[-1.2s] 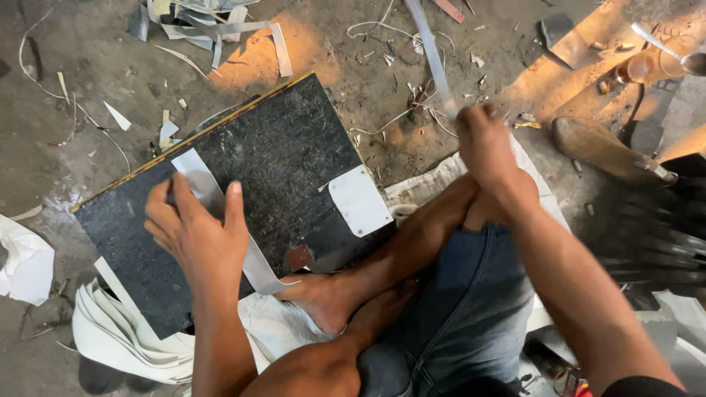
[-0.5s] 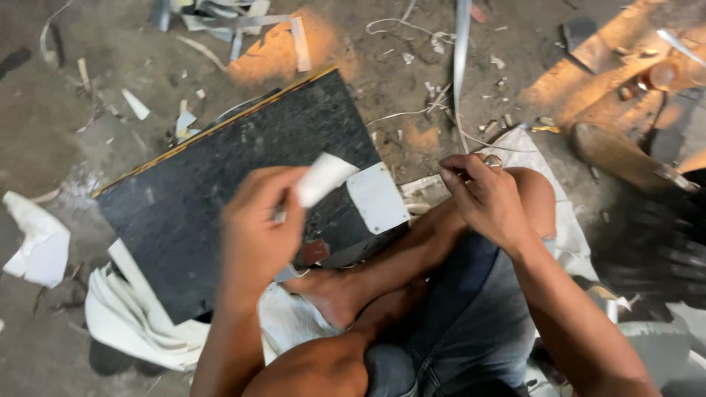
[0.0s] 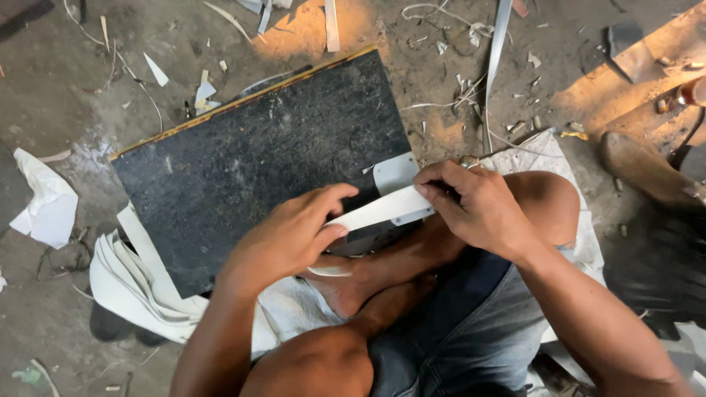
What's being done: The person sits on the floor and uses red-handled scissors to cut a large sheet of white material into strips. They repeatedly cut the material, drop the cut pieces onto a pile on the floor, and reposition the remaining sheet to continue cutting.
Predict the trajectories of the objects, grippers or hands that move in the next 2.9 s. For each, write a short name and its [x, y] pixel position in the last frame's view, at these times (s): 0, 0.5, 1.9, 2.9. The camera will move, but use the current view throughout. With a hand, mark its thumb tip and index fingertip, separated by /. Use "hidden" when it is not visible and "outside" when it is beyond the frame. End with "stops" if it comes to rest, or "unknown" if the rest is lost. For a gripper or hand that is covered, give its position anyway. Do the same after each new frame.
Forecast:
wide white strip: [349, 223] [329, 216] [322, 234] [384, 220]
left hand: [345, 225]/[352, 192] [343, 205]/[344, 182] [395, 209]/[405, 188] [389, 213]/[405, 191]
right hand: [422, 188]/[420, 178] [421, 192]/[417, 179] [423, 169]/[426, 180] [431, 150]/[437, 162]

